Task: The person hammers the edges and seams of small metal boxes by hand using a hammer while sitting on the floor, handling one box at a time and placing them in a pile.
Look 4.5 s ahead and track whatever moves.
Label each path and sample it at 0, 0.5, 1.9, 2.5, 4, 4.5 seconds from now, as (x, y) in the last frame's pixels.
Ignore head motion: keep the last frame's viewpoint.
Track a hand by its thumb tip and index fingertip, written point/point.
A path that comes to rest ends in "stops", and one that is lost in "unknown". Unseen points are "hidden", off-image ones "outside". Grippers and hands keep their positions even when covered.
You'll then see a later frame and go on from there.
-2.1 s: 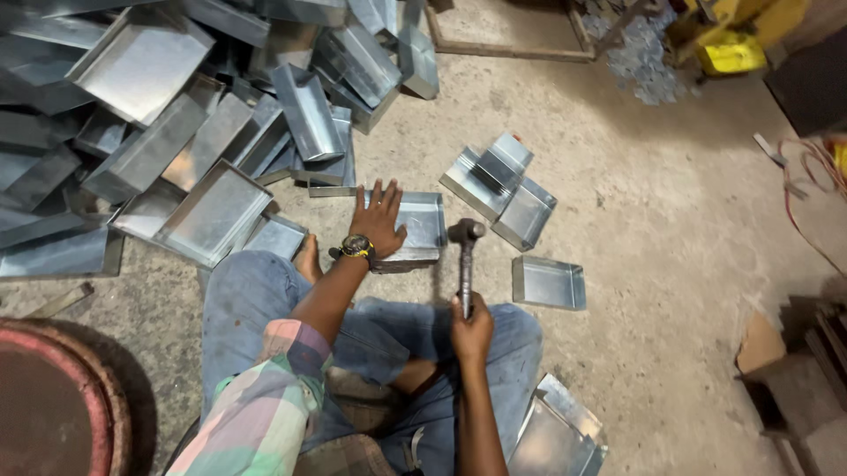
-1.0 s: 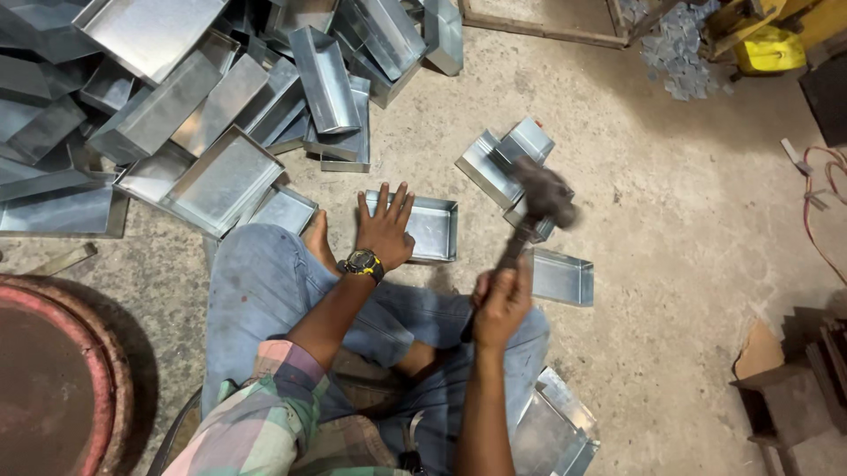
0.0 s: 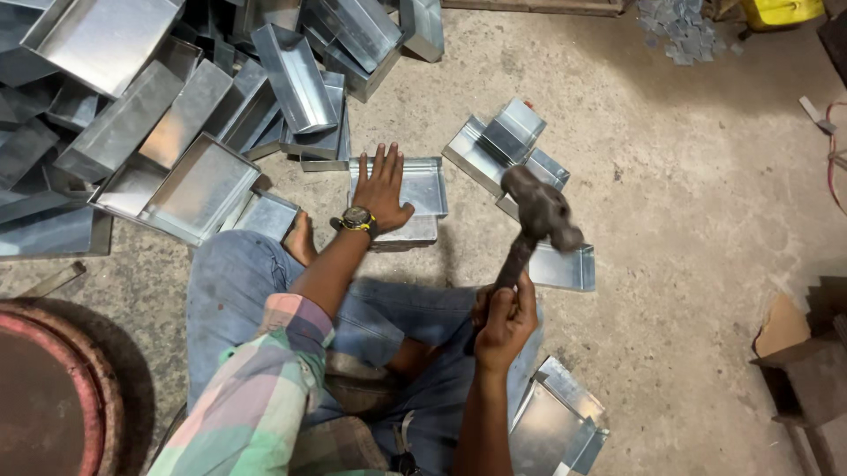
ball-peen hammer: (523, 249) (477, 240) (528, 239) (479, 251) (455, 235) (515, 256)
small sheet-metal box: (398, 188) (396, 192) (398, 215) (398, 214) (432, 205) (421, 207)
left hand: (409, 206)/(397, 151) (406, 216)/(399, 161) (401, 217)/(399, 193) (399, 215)/(399, 193) (403, 221)/(396, 202) (415, 201)/(419, 189)
right hand: (505, 290)/(512, 264) (472, 274)/(476, 261) (499, 256)/(508, 233) (479, 278)/(473, 269) (453, 286)/(466, 252) (504, 296)/(518, 270)

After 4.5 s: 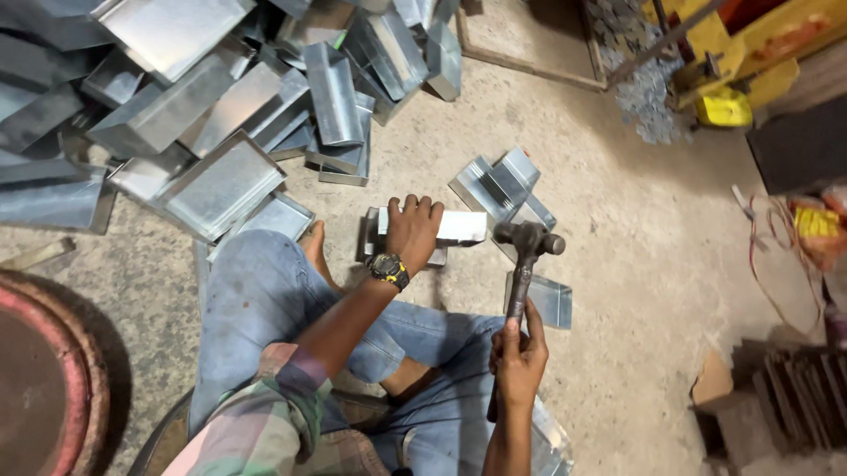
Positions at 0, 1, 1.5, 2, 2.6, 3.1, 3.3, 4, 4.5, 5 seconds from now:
ball-peen hammer: (520, 284) (415, 236) (425, 252) (500, 268) (514, 283) (539, 281) (459, 266) (518, 283) (521, 292) (446, 267)
small sheet-metal box: (431, 230) (433, 232) (432, 232) (413, 230) (423, 221) (397, 232) (394, 230) (398, 232) (402, 232) (417, 234)
left hand: (426, 223)/(432, 213) (381, 245)/(374, 217) (375, 236)/(374, 217) (402, 212)/(407, 203) (386, 223)/(390, 213) (396, 224)/(399, 214) (396, 223)/(399, 211) (398, 222)/(405, 213) (360, 228)/(350, 193) (369, 236)/(367, 221)
right hand: (508, 320)/(520, 297) (426, 269)/(437, 238) (424, 293)/(438, 262) (488, 307)/(512, 274) (501, 317)/(521, 290) (512, 317)/(542, 291) (463, 301)/(480, 275) (492, 310)/(522, 285) (499, 322)/(527, 296) (430, 295)/(453, 270)

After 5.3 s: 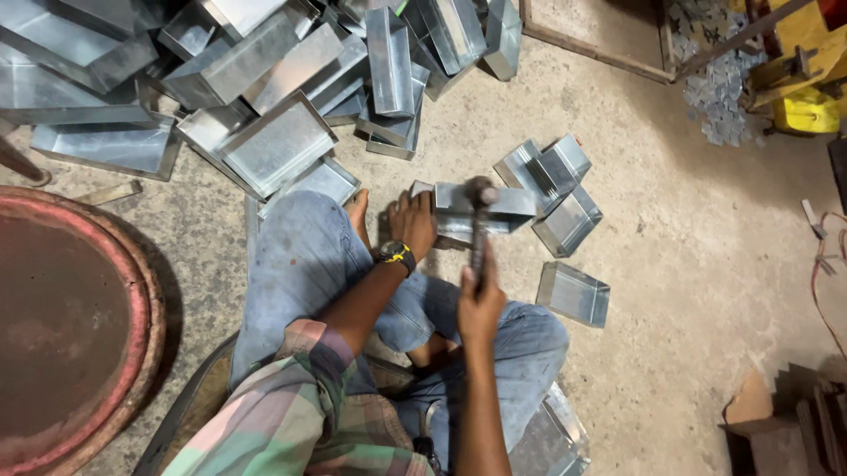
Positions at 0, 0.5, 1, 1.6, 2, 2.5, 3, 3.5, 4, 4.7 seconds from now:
ball-peen hammer: (478, 238) (482, 248) (562, 246) (554, 285) (527, 283) (517, 282) (522, 287) (503, 287) (514, 283) (515, 283)
small sheet-metal box: (483, 212) (485, 221) (466, 212) (459, 204) (447, 207) (446, 135) hidden hidden hidden hidden
small sheet-metal box: (559, 165) (559, 165) (559, 165) (559, 165) (559, 165) (559, 165) (559, 165) (559, 165) (559, 165) (541, 202)
small sheet-metal box: (524, 175) (524, 175) (524, 175) (524, 175) (524, 175) (524, 175) (524, 175) (524, 175) (549, 190) (516, 217)
left hand: (432, 216)/(426, 198) (430, 217)/(431, 197) (473, 193)/(478, 186) (411, 205)/(414, 175) (407, 211)/(396, 201) (412, 157)/(415, 169) (416, 12)/(418, 19) (430, 185)/(420, 187) (541, 222)/(571, 189) (514, 249)/(524, 226)
right hand: (467, 262)/(491, 236) (470, 276)/(496, 247) (541, 282)/(576, 256) (536, 308)/(557, 292) (515, 302)/(532, 286) (509, 286)/(525, 275) (507, 289)/(527, 279) (485, 307)/(503, 294) (494, 305)/(514, 290) (496, 309)/(515, 288)

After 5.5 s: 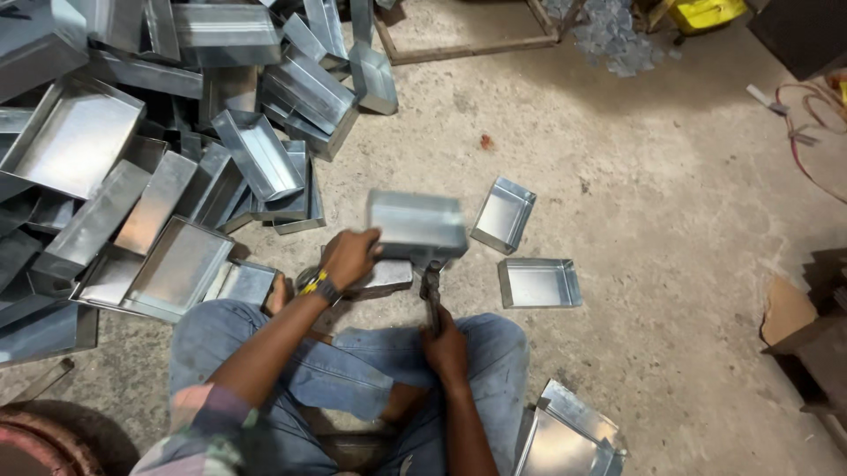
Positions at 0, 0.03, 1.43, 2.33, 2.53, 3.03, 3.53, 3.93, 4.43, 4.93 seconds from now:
ball-peen hammer: (433, 301) (432, 299) (443, 278) (428, 265) (462, 283) (460, 275) (450, 278) (457, 276) (446, 277) (475, 289)
small sheet-metal box: (417, 225) (408, 229) (371, 236) (370, 260) (373, 264) (373, 236) (374, 231) (371, 264) (362, 272) (358, 262)
left hand: (377, 246)/(375, 240) (369, 252)/(368, 246) (375, 241)/(357, 198) (368, 265)/(359, 228) (360, 239)/(360, 229) (380, 251)/(354, 204) (379, 246)/(360, 201) (378, 288)/(365, 254) (365, 267)/(359, 242) (366, 268)/(367, 244)
right hand: (423, 324)/(439, 302) (423, 322)/(439, 300) (438, 309)/(451, 279) (428, 295)/(438, 267) (458, 313)/(471, 290) (450, 316)/(470, 289) (445, 313)/(459, 291) (450, 320)/(466, 293) (447, 311)/(454, 288) (459, 328)/(482, 299)

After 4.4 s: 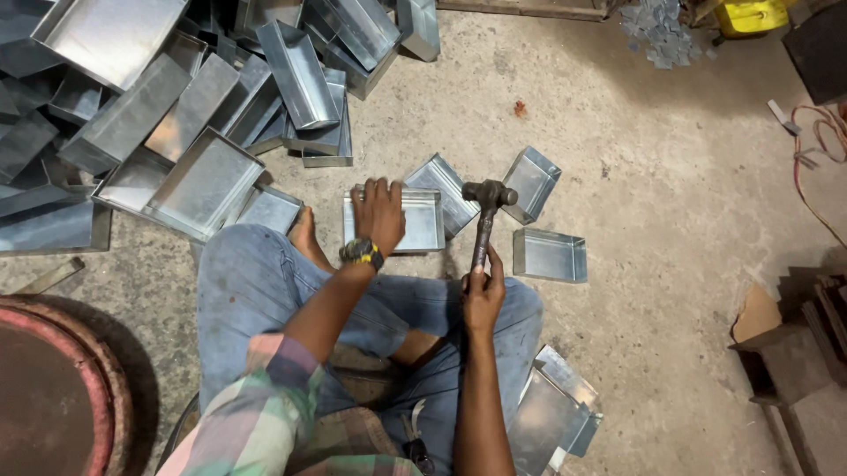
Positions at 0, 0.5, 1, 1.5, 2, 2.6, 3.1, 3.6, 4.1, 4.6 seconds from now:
ball-peen hammer: (483, 235) (522, 246) (490, 231) (480, 231) (540, 208) (470, 209) (522, 240) (494, 249) (417, 227) (493, 236)
small sheet-metal box: (394, 221) (399, 209) (399, 206) (398, 201) (443, 209) (444, 206) (392, 205) (428, 215) (441, 214) (412, 204)
left hand: (399, 216)/(396, 191) (407, 215)/(412, 192) (407, 210)/(411, 189) (404, 202)/(408, 187) (411, 224)/(399, 198) (408, 223)/(397, 199) (415, 202)/(420, 185) (373, 223)/(366, 196) (387, 227)/(380, 205) (393, 198)/(395, 180)
right hand: (479, 268)/(488, 247) (503, 280)/(526, 256) (485, 269)/(500, 244) (471, 267)/(485, 244) (525, 270)/(546, 228) (463, 261)/(478, 219) (515, 278)/(529, 250) (487, 295)/(519, 255) (426, 269)/(435, 236) (486, 280)/(507, 243)

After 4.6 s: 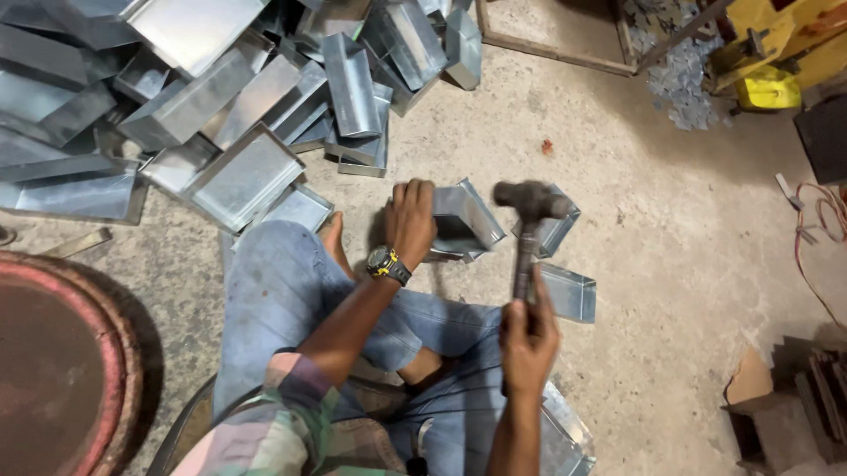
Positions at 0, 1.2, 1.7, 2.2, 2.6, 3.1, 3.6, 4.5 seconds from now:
ball-peen hammer: (525, 257) (528, 257) (559, 281) (548, 279) (513, 263) (504, 274) (522, 275) (527, 296)
small sheet-metal box: (443, 217) (444, 226) (453, 219) (424, 224) (420, 221) (432, 223) (366, 14) hidden
left hand: (426, 208)/(430, 192) (444, 216)/(448, 205) (410, 219)/(415, 200) (426, 231)/(429, 207) (419, 225)/(425, 205) (389, 215)/(387, 184) (359, 69)/(326, 52) (485, 259)/(479, 252)
right hand: (514, 298)/(538, 265) (522, 300)/(542, 267) (551, 320)/(578, 290) (520, 306)/(540, 282) (498, 300)/(517, 278) (496, 304)/(507, 287) (507, 295)/(521, 283) (511, 307)/(515, 302)

